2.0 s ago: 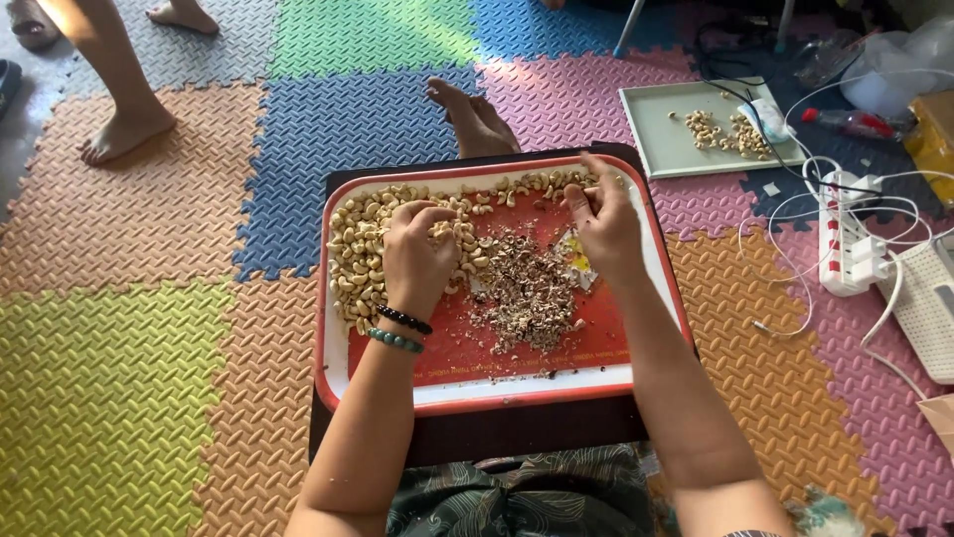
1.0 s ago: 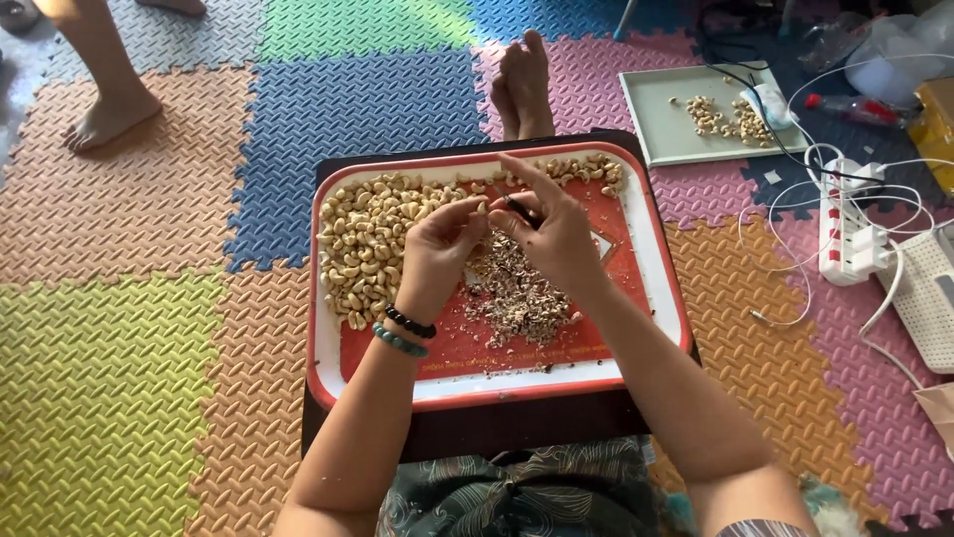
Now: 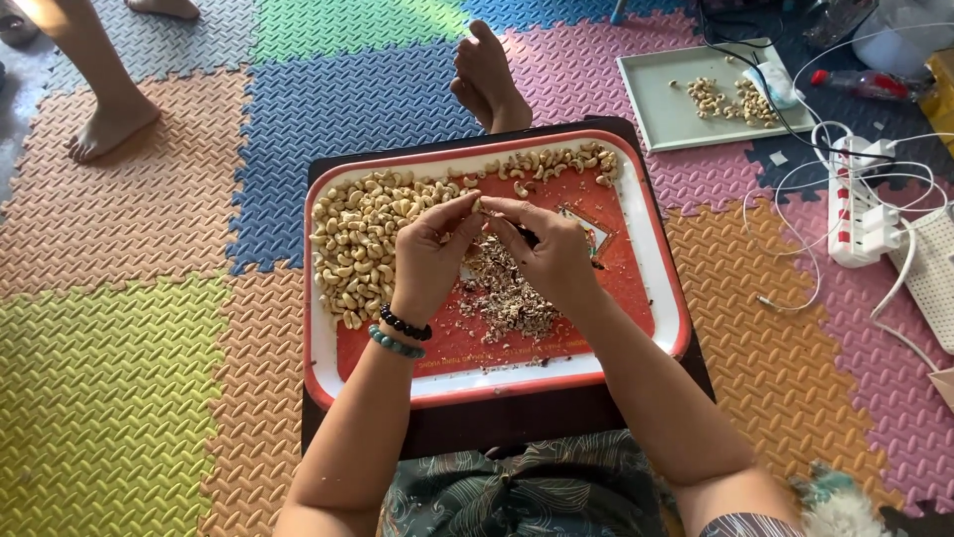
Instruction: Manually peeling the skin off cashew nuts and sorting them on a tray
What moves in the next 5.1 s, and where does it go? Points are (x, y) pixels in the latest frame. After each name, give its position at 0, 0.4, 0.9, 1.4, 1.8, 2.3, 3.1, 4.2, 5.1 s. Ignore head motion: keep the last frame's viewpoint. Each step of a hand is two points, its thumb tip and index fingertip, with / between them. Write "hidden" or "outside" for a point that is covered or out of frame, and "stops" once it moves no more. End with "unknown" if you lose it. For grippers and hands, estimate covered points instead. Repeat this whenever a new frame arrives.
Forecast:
left hand: (477, 220)/(473, 197) (478, 218)/(475, 198) (474, 217)/(474, 198) (477, 218)/(481, 200) (477, 212)/(484, 196) (481, 217)/(485, 200) (459, 207)/(466, 200) stops

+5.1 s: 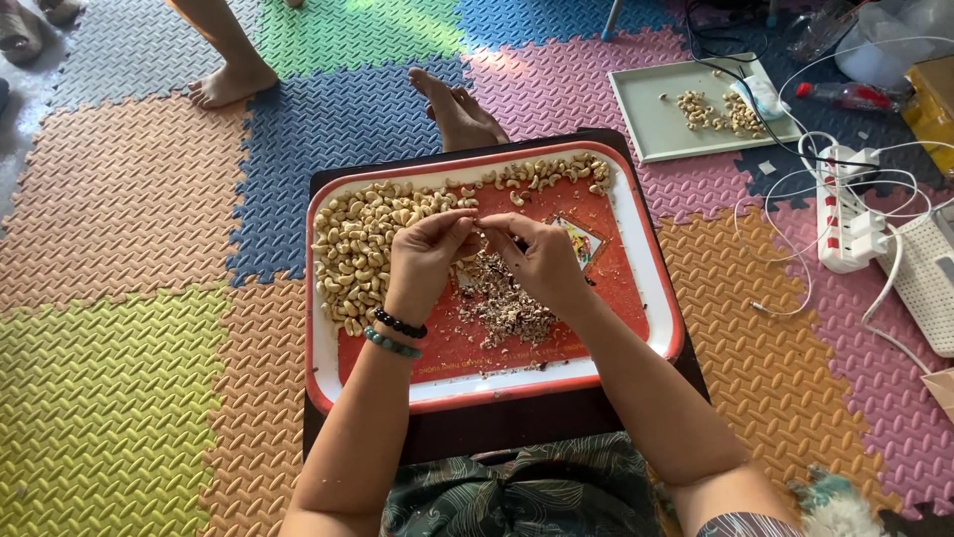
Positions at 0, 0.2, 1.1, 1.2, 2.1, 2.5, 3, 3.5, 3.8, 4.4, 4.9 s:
small black peeling knife: (544, 257) (548, 247) (560, 255) (563, 253) (560, 259) (536, 250) (536, 250) (556, 263) (554, 258) (564, 253) (541, 250)
left hand: (461, 222)/(468, 214) (461, 220)/(469, 211) (464, 224)/(472, 216) (463, 223)/(471, 215) (480, 237)/(474, 213) (462, 218)/(468, 202) (464, 221)/(468, 207) (467, 219)/(473, 210) (462, 218)/(472, 213) stops

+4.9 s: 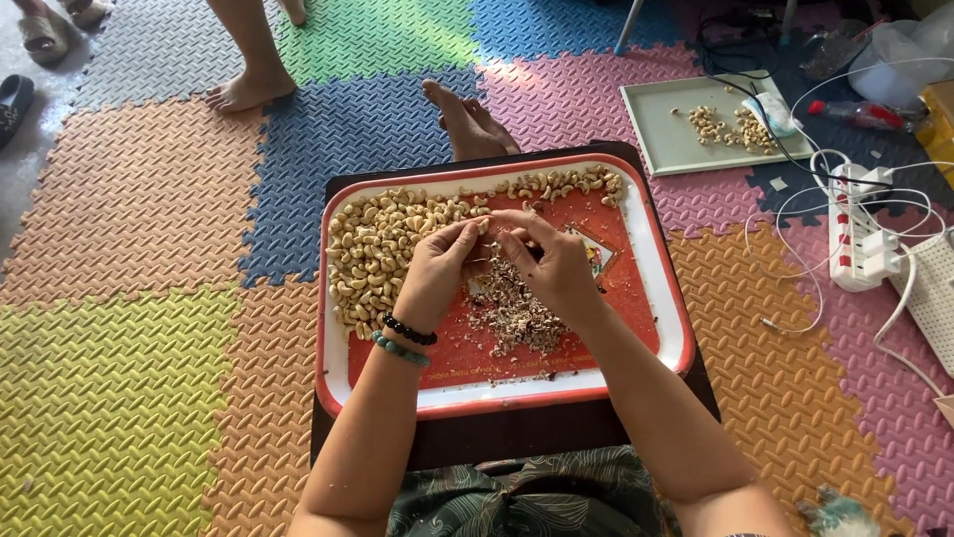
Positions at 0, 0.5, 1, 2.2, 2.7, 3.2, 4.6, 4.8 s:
pale cashew nut: (481, 222) (485, 224) (487, 221) (490, 227) stops
small black peeling knife: (553, 258) (555, 261) (573, 263) (576, 266) (556, 254) (551, 252) (543, 230) (546, 235)
left hand: (471, 225)/(485, 217) (473, 227)/(484, 218) (473, 228)/(484, 222) (490, 240)/(485, 225) (486, 237)/(490, 220) (490, 243)/(494, 229) stops
right hand: (502, 233)/(491, 213) (499, 237)/(492, 216) (503, 239)/(493, 223) (505, 238)/(497, 231) (505, 234)/(499, 218) (502, 245)/(505, 221) (496, 227)/(523, 174) (498, 234)/(525, 173)

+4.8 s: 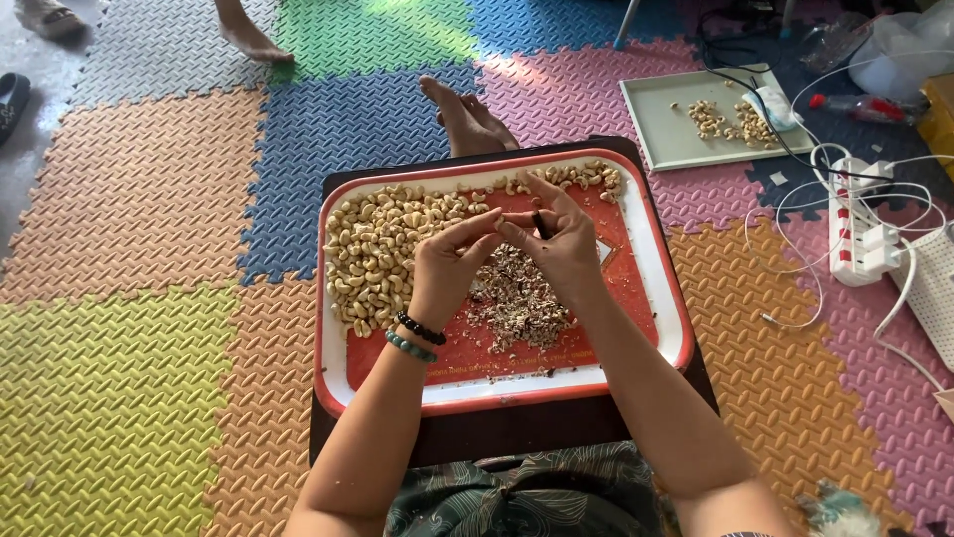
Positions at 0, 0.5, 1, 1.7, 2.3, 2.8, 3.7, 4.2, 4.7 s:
small black peeling knife: (546, 230) (549, 232) (553, 241) (558, 253) (560, 255) (560, 256) (558, 242) (555, 255) (550, 253)
left hand: (494, 239)/(492, 210) (493, 237)/(493, 217) (479, 225)/(483, 210) (488, 230)/(487, 217) (491, 230)/(484, 216) (486, 226)/(480, 215) stops
right hand: (498, 229)/(525, 168) (503, 228)/(531, 163) (519, 215)/(505, 190) (508, 221)/(497, 206) (503, 226)/(496, 214) (501, 228)/(493, 211) (521, 214)/(513, 190) (499, 229)/(490, 207) (499, 227)/(489, 203)

